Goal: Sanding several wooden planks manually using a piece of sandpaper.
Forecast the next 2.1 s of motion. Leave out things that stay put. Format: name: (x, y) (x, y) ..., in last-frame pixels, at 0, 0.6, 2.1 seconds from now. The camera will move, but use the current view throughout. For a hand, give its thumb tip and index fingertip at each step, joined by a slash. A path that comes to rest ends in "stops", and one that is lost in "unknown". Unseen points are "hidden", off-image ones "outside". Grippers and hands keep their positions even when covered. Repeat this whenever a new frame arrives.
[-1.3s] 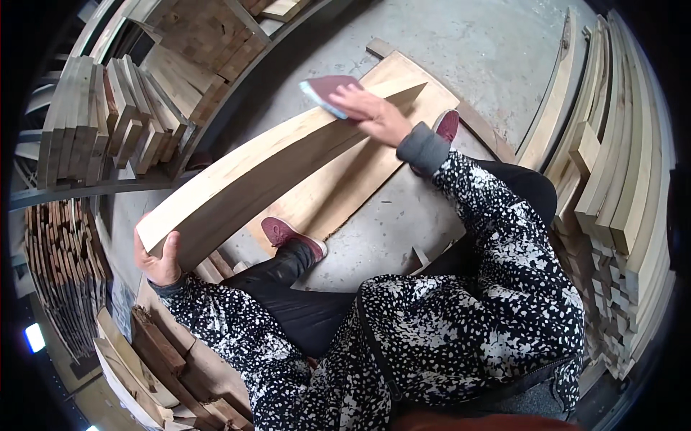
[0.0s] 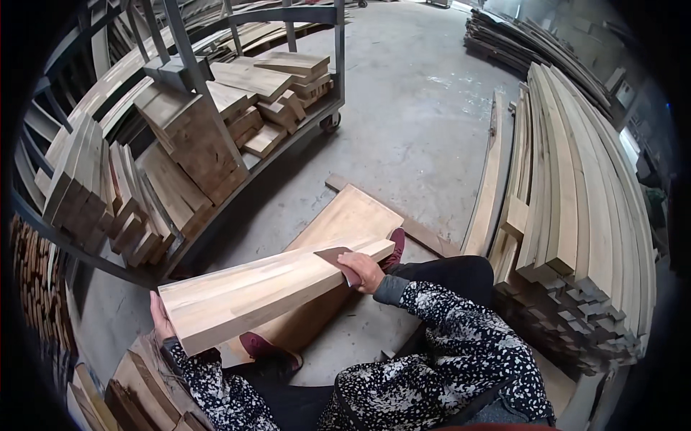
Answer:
wide pale laminated wooden plank: (281, 289) (267, 268) (253, 283)
reddish-brown sandpaper: (340, 263) (333, 237) (326, 229)
left hand: (145, 303)/(152, 293) (176, 269)/(189, 263) (163, 275)/(182, 277)
right hand: (351, 280)/(341, 259) (350, 255)/(335, 236) (324, 248)/(319, 232)

